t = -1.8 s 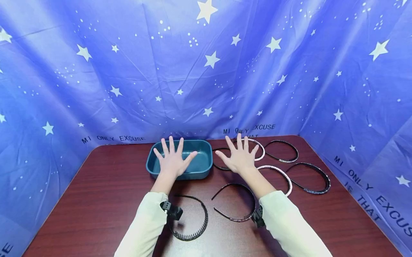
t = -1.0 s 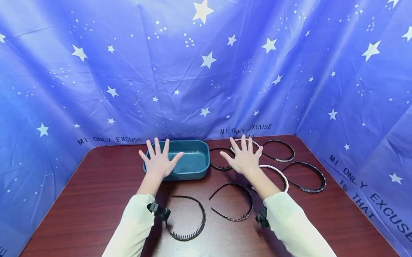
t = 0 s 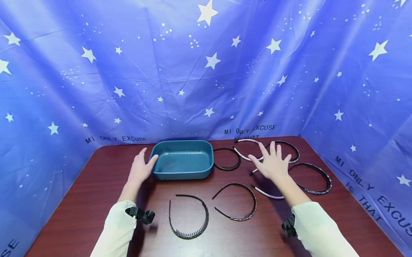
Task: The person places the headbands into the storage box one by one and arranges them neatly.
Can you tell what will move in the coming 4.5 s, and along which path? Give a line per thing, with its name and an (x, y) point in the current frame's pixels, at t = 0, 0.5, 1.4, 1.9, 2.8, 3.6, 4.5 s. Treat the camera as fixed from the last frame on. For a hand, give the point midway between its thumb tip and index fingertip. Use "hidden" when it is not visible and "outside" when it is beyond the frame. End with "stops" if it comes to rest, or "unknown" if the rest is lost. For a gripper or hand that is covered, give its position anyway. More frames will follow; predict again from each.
right hand: (258, 149) (268, 151) (295, 154) (317, 163) (330, 175) (335, 179) (336, 169)

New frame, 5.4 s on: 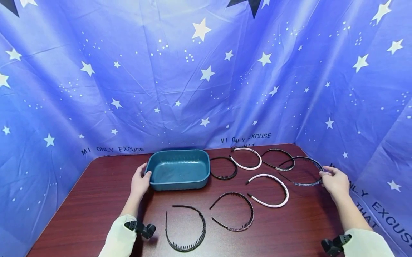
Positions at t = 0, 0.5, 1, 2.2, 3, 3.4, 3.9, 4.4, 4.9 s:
black headband with blue glitter decoration: (301, 171) (296, 168) (286, 166) (266, 163) (251, 161) (245, 161) (237, 160) (227, 160) (218, 160)
right hand: (328, 170) (321, 169) (310, 166) (288, 161) (273, 158) (267, 157) (259, 156) (248, 154) (238, 154)

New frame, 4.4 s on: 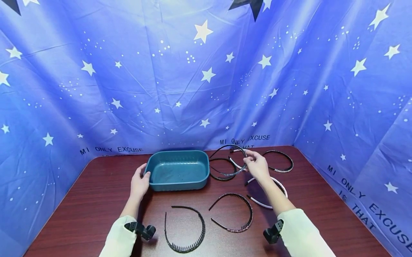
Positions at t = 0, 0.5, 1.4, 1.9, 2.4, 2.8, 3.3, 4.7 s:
black headband with blue glitter decoration: (227, 161) (218, 161) (203, 163) (194, 164) (191, 165) (191, 167) (193, 169) (186, 172)
right hand: (248, 155) (238, 155) (221, 158) (213, 159) (209, 160) (207, 161) (206, 162) (205, 166)

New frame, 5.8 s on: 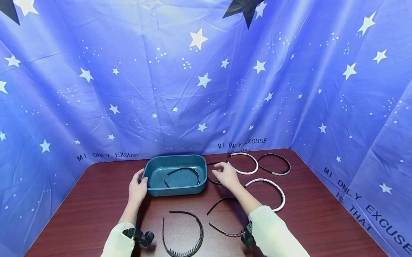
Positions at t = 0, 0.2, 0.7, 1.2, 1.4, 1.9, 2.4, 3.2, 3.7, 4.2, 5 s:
right hand: (216, 170) (221, 171) (235, 171) (250, 173) (256, 173) (268, 176) (273, 181) (275, 185) (275, 183) (277, 180) (277, 176)

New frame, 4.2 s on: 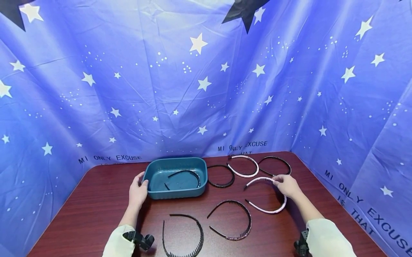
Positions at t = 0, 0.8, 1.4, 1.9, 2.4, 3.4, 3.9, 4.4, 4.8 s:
pale pinkish-white headband: (266, 195) (264, 190) (257, 185) (248, 182) (243, 180) (232, 176) (223, 174) (216, 173) (211, 172)
right hand: (277, 183) (278, 178) (270, 174) (262, 170) (256, 169) (245, 164) (236, 161) (229, 160) (223, 159)

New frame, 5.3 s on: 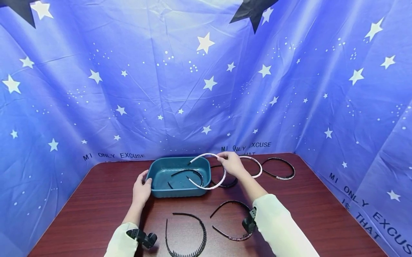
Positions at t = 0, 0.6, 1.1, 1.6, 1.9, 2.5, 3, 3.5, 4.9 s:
pale pinkish-white headband: (208, 171) (201, 170) (197, 168) (193, 169) (192, 172) (191, 175) stops
right hand: (220, 158) (213, 157) (209, 155) (207, 155) (205, 159) (204, 163) stops

